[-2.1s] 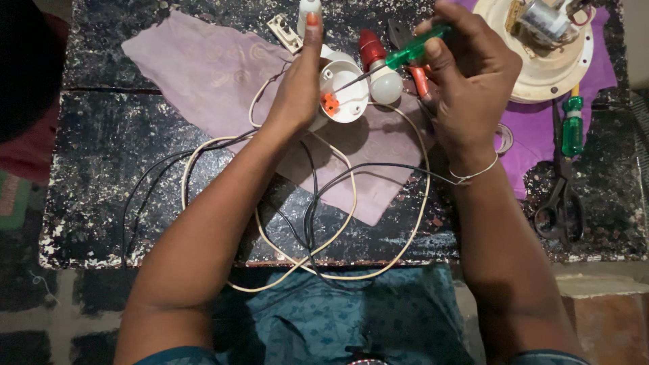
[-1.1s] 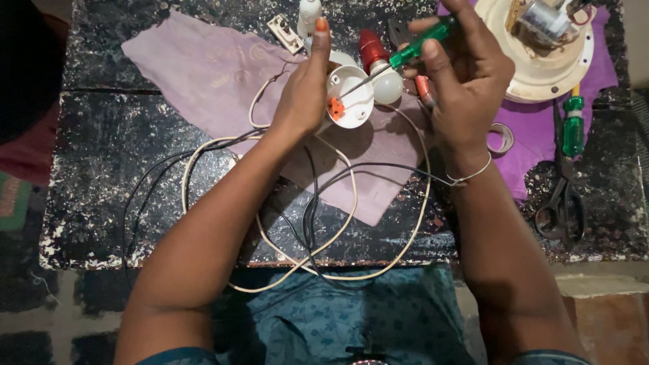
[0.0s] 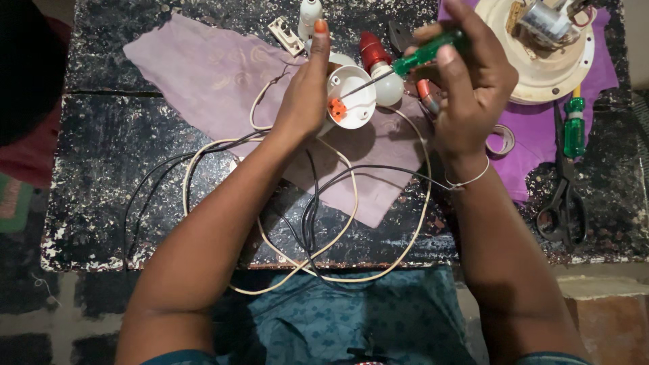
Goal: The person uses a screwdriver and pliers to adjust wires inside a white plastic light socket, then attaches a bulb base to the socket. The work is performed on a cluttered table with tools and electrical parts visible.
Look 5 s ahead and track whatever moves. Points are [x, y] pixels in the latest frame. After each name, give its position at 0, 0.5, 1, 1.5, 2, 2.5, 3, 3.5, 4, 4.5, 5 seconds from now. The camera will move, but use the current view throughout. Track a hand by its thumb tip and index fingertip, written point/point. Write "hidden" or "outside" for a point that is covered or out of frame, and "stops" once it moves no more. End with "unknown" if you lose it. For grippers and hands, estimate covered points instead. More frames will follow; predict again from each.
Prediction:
white plastic light socket with orange insert: [349, 98] [351, 99] [350, 96] [347, 91] [371, 67] [368, 42] [373, 41] [358, 46] [358, 53] stops
green-handled screwdriver with bare steel shaft: [402, 67] [403, 66] [404, 66] [407, 66] [449, 49] [471, 43] [473, 43] [472, 60] [449, 79] [443, 80] [441, 80]
left hand: [314, 37]/[346, 81] [315, 39]/[343, 80] [310, 35]/[341, 82] [308, 38]/[333, 28] [371, 127]/[371, 40] [363, 95]/[369, 50] [372, 93]/[376, 51] [361, 74]/[361, 26] [364, 78]/[364, 21] [362, 81]/[365, 22] [366, 83]/[368, 24]
right hand: [441, 50]/[451, 8] [443, 54]/[455, 16] [434, 50]/[465, 22] [432, 41]/[451, 38] [481, 24]/[499, 16] [530, 24]/[540, 20] [533, 26]/[543, 22] [533, 55]/[549, 45] [491, 88]/[525, 70] [469, 91]/[505, 76] [465, 91]/[501, 75]

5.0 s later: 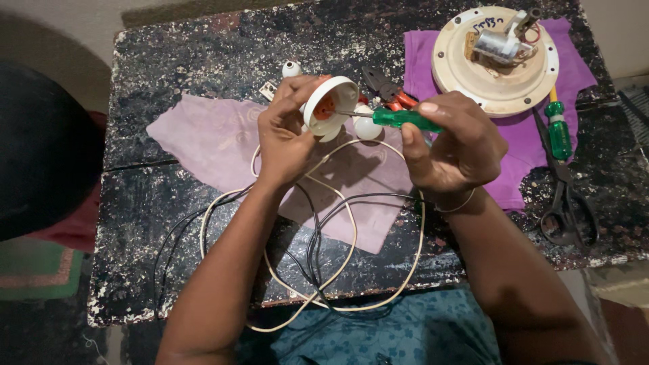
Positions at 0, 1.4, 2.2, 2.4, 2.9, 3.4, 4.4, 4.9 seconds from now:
green-handled screwdriver with bare steel shaft: [384, 118] [375, 88] [386, 79] [397, 81] [390, 110] [382, 116] stops
left hand: [340, 126]/[328, 82] [322, 128]/[321, 93] [315, 129]/[331, 102] [335, 137]/[335, 94] [337, 125]/[320, 89] [342, 126]/[325, 94] stops
right hand: [408, 122]/[431, 105] [393, 85]/[408, 52] [421, 66]/[439, 33] [429, 71]/[457, 30] [412, 111]/[445, 85] [392, 121]/[430, 98] [397, 116]/[431, 91] [392, 121]/[427, 93]

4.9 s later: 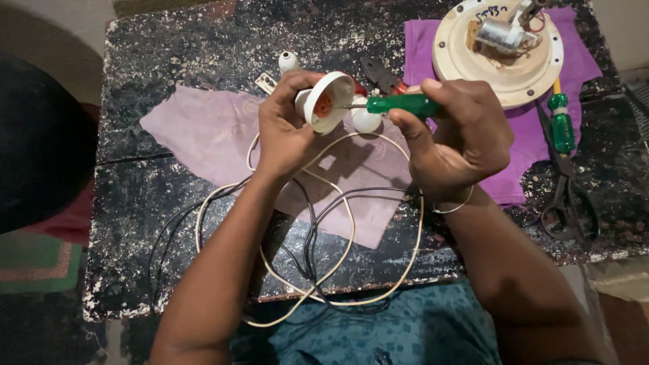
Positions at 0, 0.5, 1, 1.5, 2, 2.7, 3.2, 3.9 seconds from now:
white plastic light socket with orange insert: [327, 102] [327, 101] [328, 100] [329, 99] [333, 101] [333, 98] [334, 101] [344, 104]
green-handled screwdriver with bare steel shaft: [382, 104] [379, 104] [373, 102] [368, 97] [373, 91] [380, 84] [384, 74] hidden
left hand: [342, 116]/[327, 82] [342, 115]/[327, 82] [339, 116]/[327, 82] [334, 116]/[328, 78] [339, 120]/[332, 79] [329, 129]/[331, 96] [320, 130]/[332, 106] [330, 139]/[300, 42]
right hand: [393, 110]/[430, 80] [391, 110]/[426, 81] [380, 112]/[402, 79] [387, 90]/[395, 72] [402, 79]/[408, 58] [409, 73]/[425, 45] [422, 61]/[437, 29] [367, 91]/[355, 101]

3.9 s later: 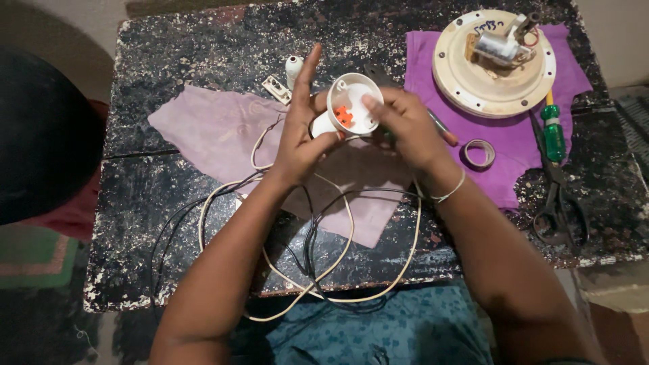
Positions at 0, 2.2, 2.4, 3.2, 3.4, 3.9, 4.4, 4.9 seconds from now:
white plastic light socket with orange insert: [351, 106] [373, 109] [372, 112] [372, 106] [357, 101] [339, 100] [341, 100] [344, 103]
green-handled screwdriver with bare steel shaft: hidden hidden hidden hidden [419, 103] [447, 76] [392, 128] [381, 130]
right hand: [373, 95]/[361, 105] [383, 95]/[372, 95] [383, 95]/[372, 99] [395, 83]/[377, 88] [420, 89]/[420, 38] [467, 61]/[523, 45] [391, 142]/[456, 130] [380, 151]/[413, 126]

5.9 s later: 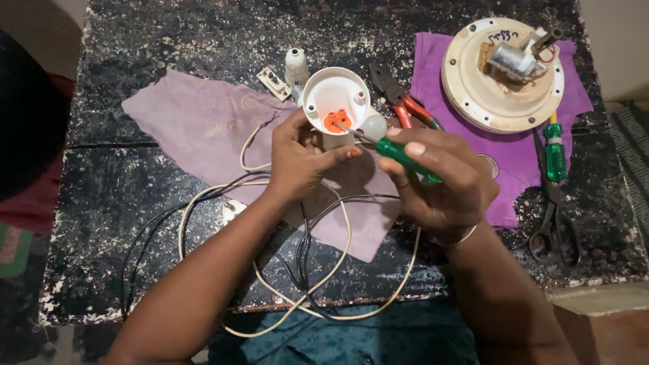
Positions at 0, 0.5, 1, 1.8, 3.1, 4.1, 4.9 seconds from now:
white plastic light socket with orange insert: [336, 104] [340, 105] [340, 103] [331, 113] [338, 114] [338, 115] [348, 120]
green-handled screwdriver with bare steel shaft: [387, 148] [382, 158] [368, 173] [412, 134] [395, 115] [390, 117] [392, 110]
left hand: [354, 151]/[338, 110] [353, 150]/[340, 110] [350, 147]/[342, 110] [346, 135]/[329, 93] [346, 131]/[336, 98] [348, 132]/[337, 98] [339, 141]/[343, 102]
right hand: [381, 159]/[418, 143] [367, 177]/[408, 168] [356, 194]/[380, 191] [418, 135]/[488, 123] [406, 118]/[452, 89] [400, 119]/[443, 86] [422, 107]/[443, 75]

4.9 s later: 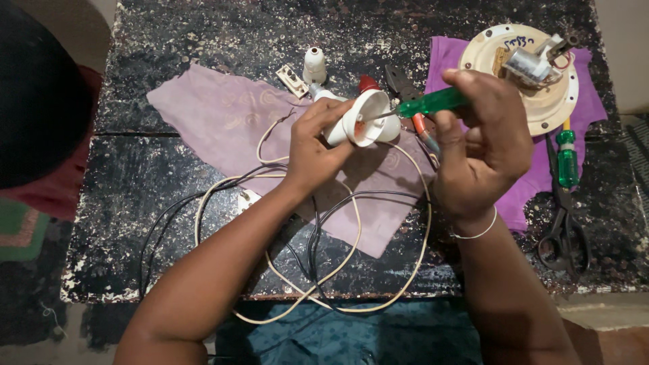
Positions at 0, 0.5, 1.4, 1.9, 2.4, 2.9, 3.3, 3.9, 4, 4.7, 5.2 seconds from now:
white plastic light socket with orange insert: [363, 120] [357, 117] [364, 129] stops
green-handled screwdriver with bare steel shaft: [409, 108] [412, 102] [423, 96] [422, 95] [424, 98] stops
left hand: [353, 139]/[359, 101] [345, 147]/[353, 122] [342, 154]/[356, 133] stops
right hand: [439, 107]/[461, 76] [458, 98]/[466, 78] [466, 81]/[486, 58] [475, 80]/[490, 61] [473, 81]/[483, 62] [471, 77]/[488, 57] [469, 78]/[491, 58] [470, 84]/[490, 62] [467, 82]/[489, 63] [470, 83]/[483, 69] [470, 85]/[486, 69]

